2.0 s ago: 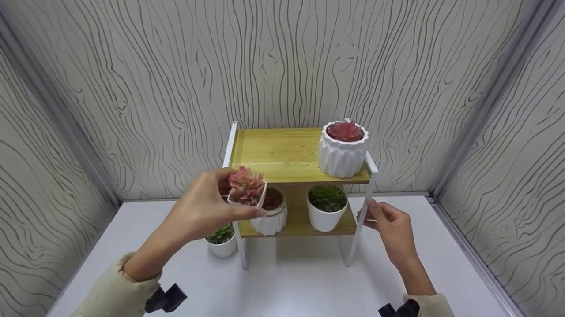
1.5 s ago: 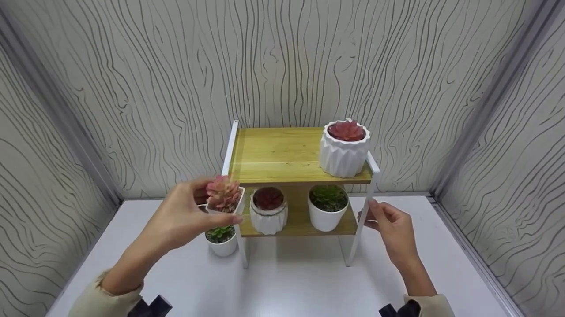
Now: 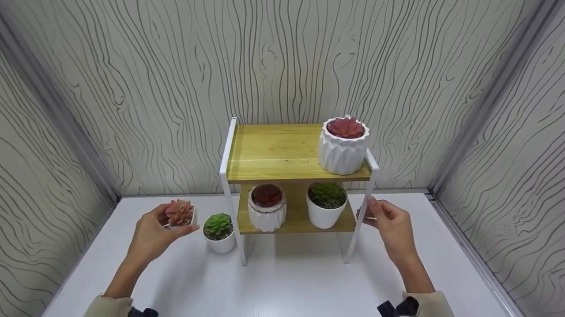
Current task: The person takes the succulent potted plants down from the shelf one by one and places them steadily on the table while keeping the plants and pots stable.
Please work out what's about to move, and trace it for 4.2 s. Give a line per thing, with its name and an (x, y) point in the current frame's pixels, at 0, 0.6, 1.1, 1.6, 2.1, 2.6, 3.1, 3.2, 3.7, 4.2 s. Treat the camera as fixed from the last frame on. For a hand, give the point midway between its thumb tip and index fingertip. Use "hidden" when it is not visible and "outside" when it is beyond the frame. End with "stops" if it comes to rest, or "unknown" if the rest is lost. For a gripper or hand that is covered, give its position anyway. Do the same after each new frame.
pink succulent in small square white pot: (181, 217) (181, 224) (179, 229) (184, 236) (190, 239) (192, 241) stops
left hand: (195, 223) (194, 231) (194, 236) (197, 244) (201, 247) (203, 247) (205, 250) (205, 250) (203, 249) (198, 252)

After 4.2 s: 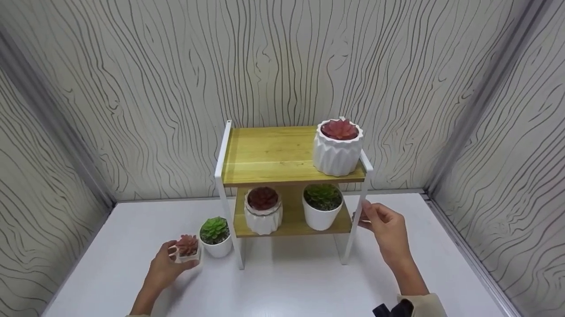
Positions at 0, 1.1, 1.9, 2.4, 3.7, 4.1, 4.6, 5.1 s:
pink succulent in small square white pot: (187, 249) (171, 247) stops
left hand: (194, 257) (192, 245) (216, 232) (228, 226) (240, 216) stops
right hand: (366, 214) (368, 215) (392, 199) (401, 185) (373, 152) (353, 153) (340, 153) (341, 148)

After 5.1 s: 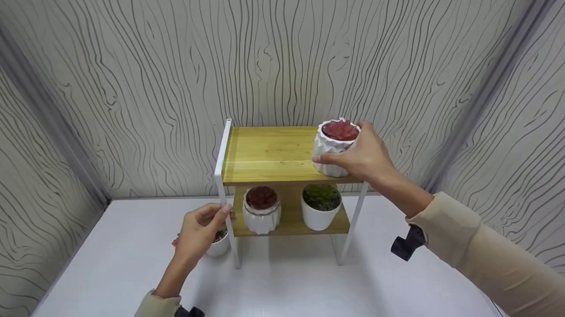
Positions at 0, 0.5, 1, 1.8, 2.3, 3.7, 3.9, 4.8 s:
red succulent in white faceted pot: (337, 148) (337, 148) (337, 148) (337, 147) (339, 147) (352, 148) (354, 150) (357, 178)
right hand: (341, 148) (340, 148) (340, 148) (341, 147) (343, 145) (352, 148) (354, 152) (357, 179)

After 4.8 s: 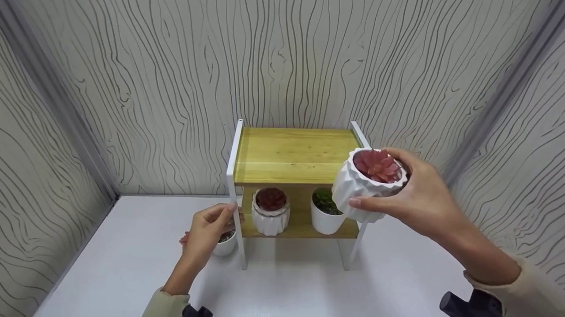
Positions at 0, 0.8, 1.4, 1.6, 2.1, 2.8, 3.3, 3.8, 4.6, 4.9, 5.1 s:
red succulent in white faceted pot: (369, 183) (383, 207) (393, 215) (397, 218) (405, 225) (416, 232) (420, 231) (415, 222) (410, 213) stops
right hand: (370, 184) (384, 210) (395, 216) (399, 221) (406, 229) (420, 236) (423, 235) (421, 224) (413, 216) stops

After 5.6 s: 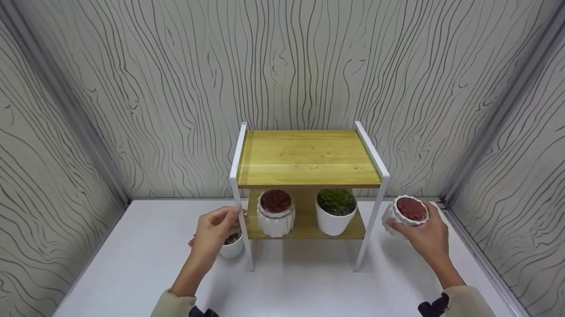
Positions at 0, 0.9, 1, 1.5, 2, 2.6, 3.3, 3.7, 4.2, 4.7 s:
red succulent in white faceted pot: (405, 217) (388, 226) (387, 227) (385, 230) stops
right hand: (410, 219) (394, 229) (393, 230) (390, 233) (389, 233) (389, 235) (388, 235) (388, 235) (389, 233) (396, 231)

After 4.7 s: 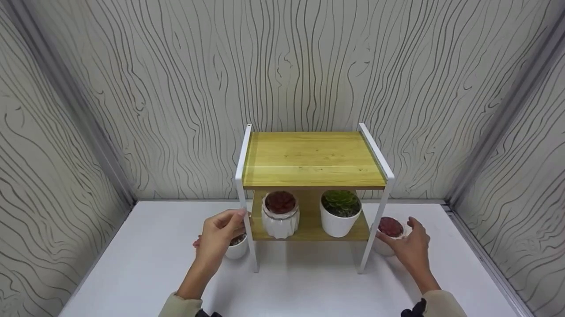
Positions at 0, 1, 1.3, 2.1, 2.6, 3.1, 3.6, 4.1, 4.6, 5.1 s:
left hand: (253, 220) (245, 216) (240, 216) (256, 229) (275, 233) (291, 232) (294, 225) (289, 222) (285, 215) (287, 212)
right hand: (400, 233) (407, 220) (404, 217) (401, 212) (394, 211) (390, 212) stops

